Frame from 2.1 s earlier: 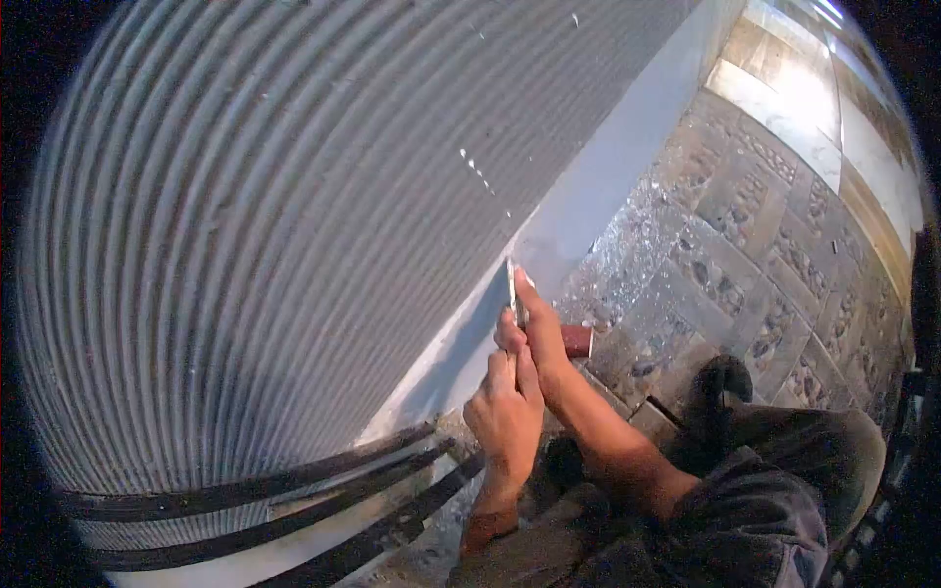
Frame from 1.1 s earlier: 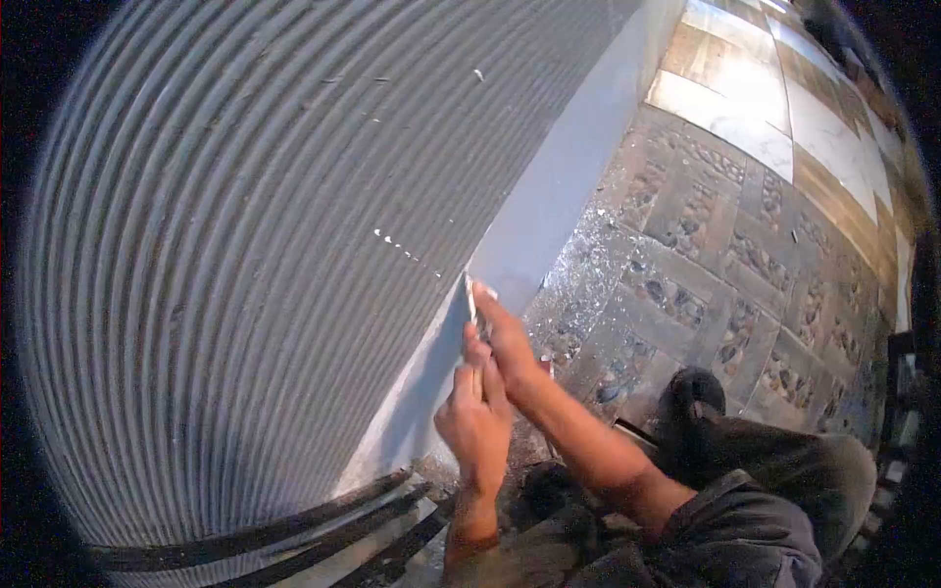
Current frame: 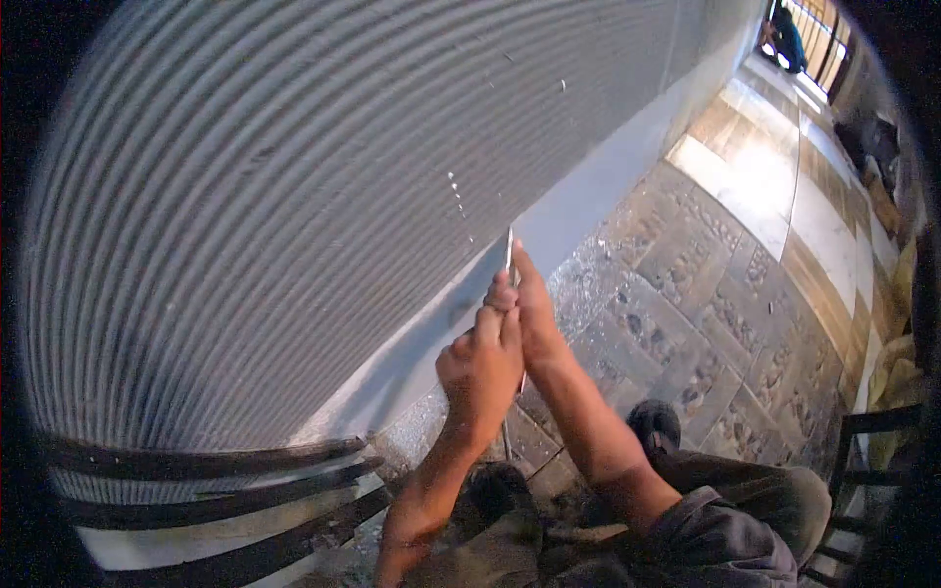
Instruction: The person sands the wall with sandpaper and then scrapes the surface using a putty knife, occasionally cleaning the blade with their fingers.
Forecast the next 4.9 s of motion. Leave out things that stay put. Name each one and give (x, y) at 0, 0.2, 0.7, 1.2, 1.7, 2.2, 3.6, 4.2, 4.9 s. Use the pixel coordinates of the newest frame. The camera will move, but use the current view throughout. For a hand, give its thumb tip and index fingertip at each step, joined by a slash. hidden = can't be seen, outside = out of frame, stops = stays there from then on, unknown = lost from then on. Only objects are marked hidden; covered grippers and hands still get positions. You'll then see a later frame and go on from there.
putty knife with wooden handle: (507, 275) (521, 256) (513, 314) (510, 368) (532, 359) (522, 360) (518, 363) (483, 348) (474, 308)
left hand: (518, 311)/(506, 308) (518, 285)/(503, 278) (514, 348)/(501, 347) (506, 393)/(497, 388) (526, 397)/(517, 378) (524, 397)/(509, 377) (527, 399)/(509, 386) (485, 385)/(471, 363) (469, 361)/(460, 342)
right hand: (517, 251)/(498, 276) (531, 215)/(506, 231) (543, 253)/(543, 250) (521, 246)/(528, 213) (608, 268)/(618, 239) (595, 269)/(592, 243) (626, 236)/(649, 216) (502, 329)/(504, 311) (469, 312)/(487, 276)

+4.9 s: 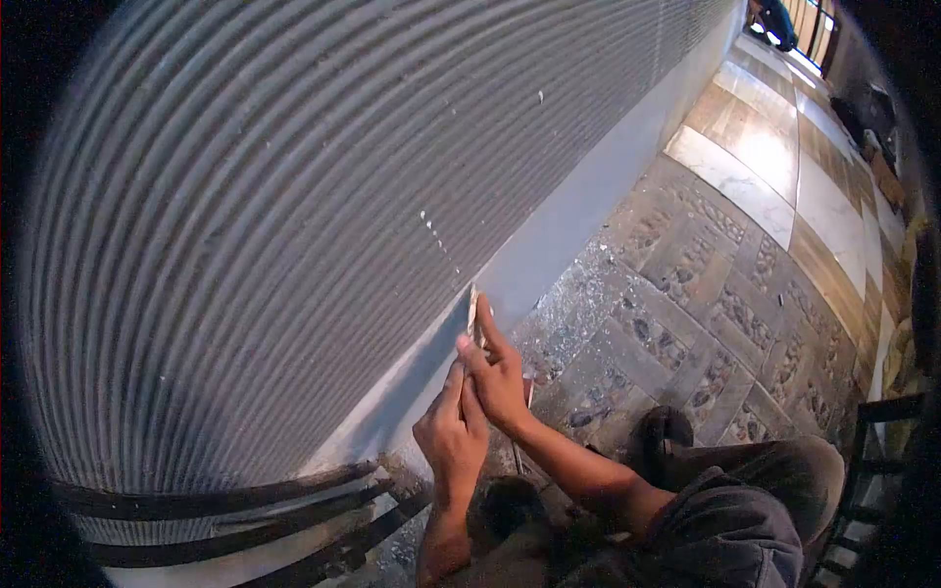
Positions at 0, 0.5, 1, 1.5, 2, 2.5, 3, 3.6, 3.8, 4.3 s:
putty knife with wooden handle: (469, 335) (474, 330) (479, 318) (503, 315) (518, 356) (460, 347) (476, 326) (466, 344) stops
left hand: (466, 390)/(457, 370) (477, 380)/(464, 362) (481, 364)/(469, 343) (513, 359)/(500, 340) (518, 382)/(499, 390) (474, 393)/(453, 407) (484, 375)/(463, 382) (482, 389)/(461, 398) (483, 397)/(459, 405) (485, 393)/(465, 396)
right hand: (463, 340)/(481, 300) (466, 338)/(480, 304) (476, 324)/(485, 290) (505, 319)/(517, 286) (539, 326)/(509, 328) (478, 316)/(465, 334) (489, 299)/(488, 319) (478, 314)/(474, 340) (475, 322)/(472, 345) (480, 316)/(469, 329)

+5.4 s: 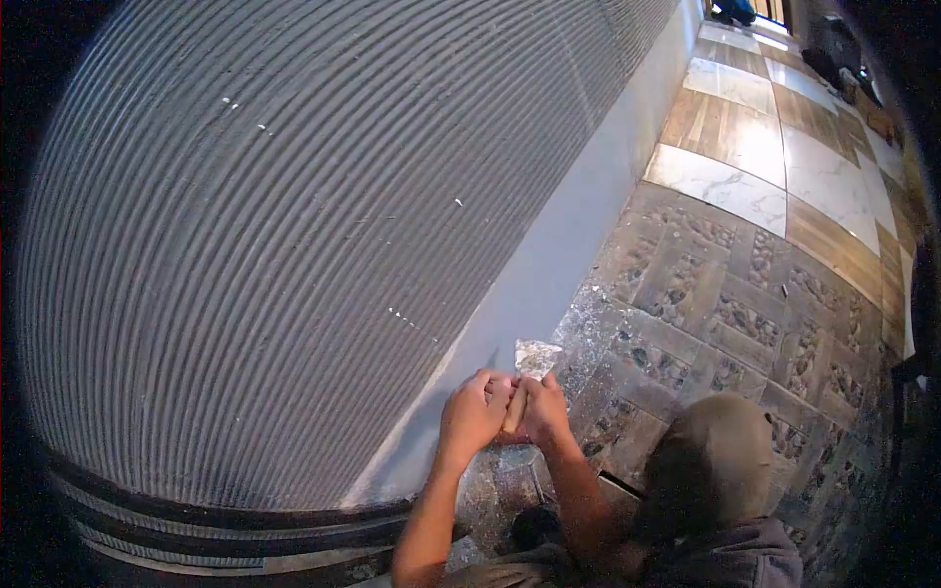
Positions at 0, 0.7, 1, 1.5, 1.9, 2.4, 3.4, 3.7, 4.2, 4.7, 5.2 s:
putty knife with wooden handle: (528, 378) (573, 360) (570, 366) (538, 353) (493, 361) (487, 352) (509, 388) (472, 400) (466, 402) (457, 397) (464, 401)
left hand: (502, 379)/(497, 383) (470, 367)/(659, 406) (600, 382)/(664, 387) (548, 403)/(543, 398) (477, 359)/(494, 352) (470, 346)/(497, 346) (497, 361)/(531, 366) (462, 375)/(488, 377) (451, 374)/(477, 377) (448, 374)/(468, 373) (454, 379)/(474, 379)
right hand: (529, 374)/(529, 368) (581, 347)/(569, 359) (571, 351)/(556, 372) (540, 352)/(550, 341) (492, 364)/(514, 339) (487, 352)/(502, 322) (508, 363)/(505, 354) (482, 375)/(473, 385) (478, 379)/(480, 381) (465, 371)/(467, 374) (476, 382)/(475, 381)

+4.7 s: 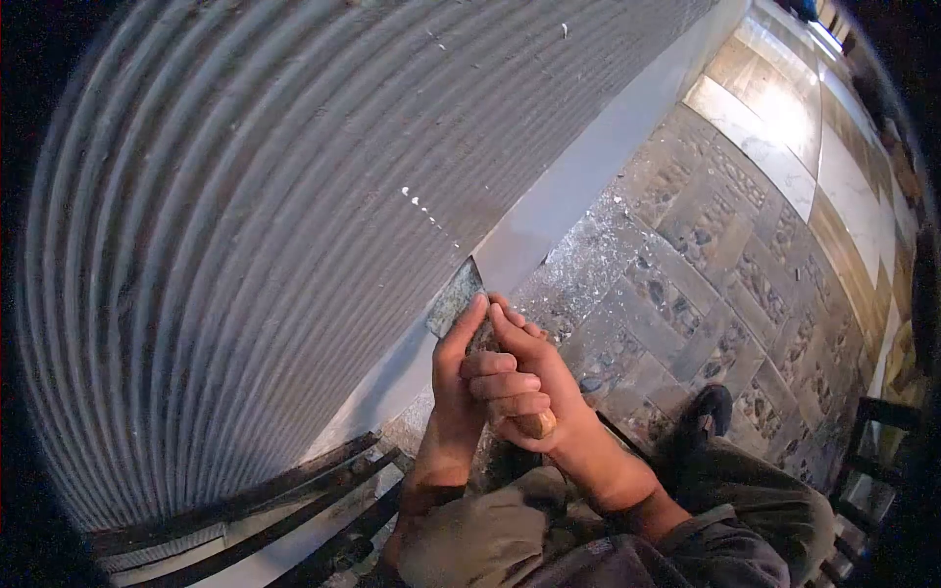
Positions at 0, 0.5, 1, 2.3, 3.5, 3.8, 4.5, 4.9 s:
putty knife with wooden handle: (484, 341) (487, 342) (484, 345) (479, 352) (473, 357) stops
left hand: (469, 301)/(500, 301) (473, 306)/(502, 308) (470, 312)/(502, 311) (464, 314)/(498, 320) (459, 318)/(491, 328) (458, 322)/(489, 332) stops
right hand: (504, 304)/(503, 306) (509, 316)/(508, 314) (502, 320)/(493, 319) (495, 327)/(494, 370) (492, 332)/(476, 366) (493, 333)/(477, 361) (491, 335)/(496, 388) (493, 331)/(498, 390)

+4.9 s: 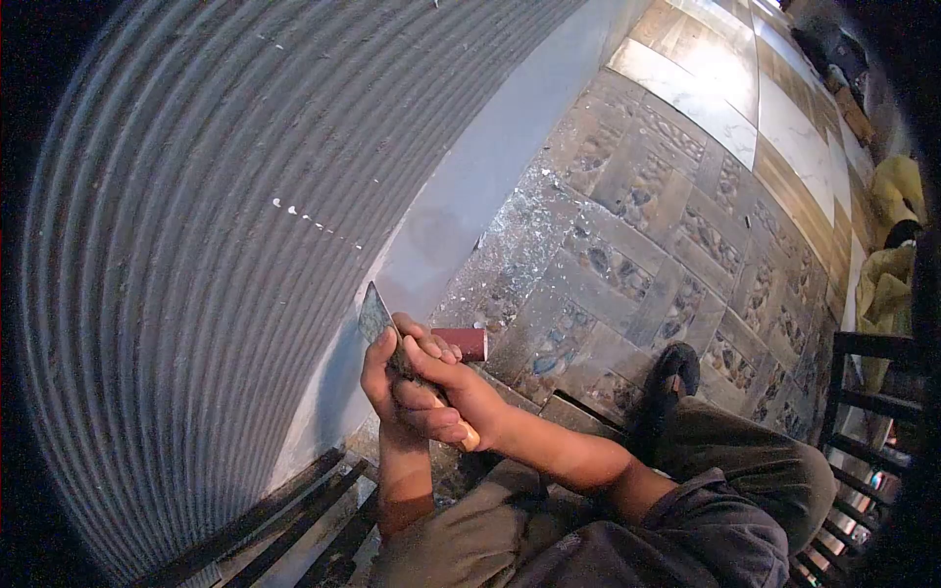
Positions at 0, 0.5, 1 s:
putty knife with wooden handle: (403, 363) (406, 362) (423, 357)
left hand: (377, 329)/(415, 333) (380, 332)/(417, 331) (408, 338)/(435, 328)
right hand: (417, 328)/(431, 390) (421, 330)/(433, 386) (438, 334)/(421, 350)

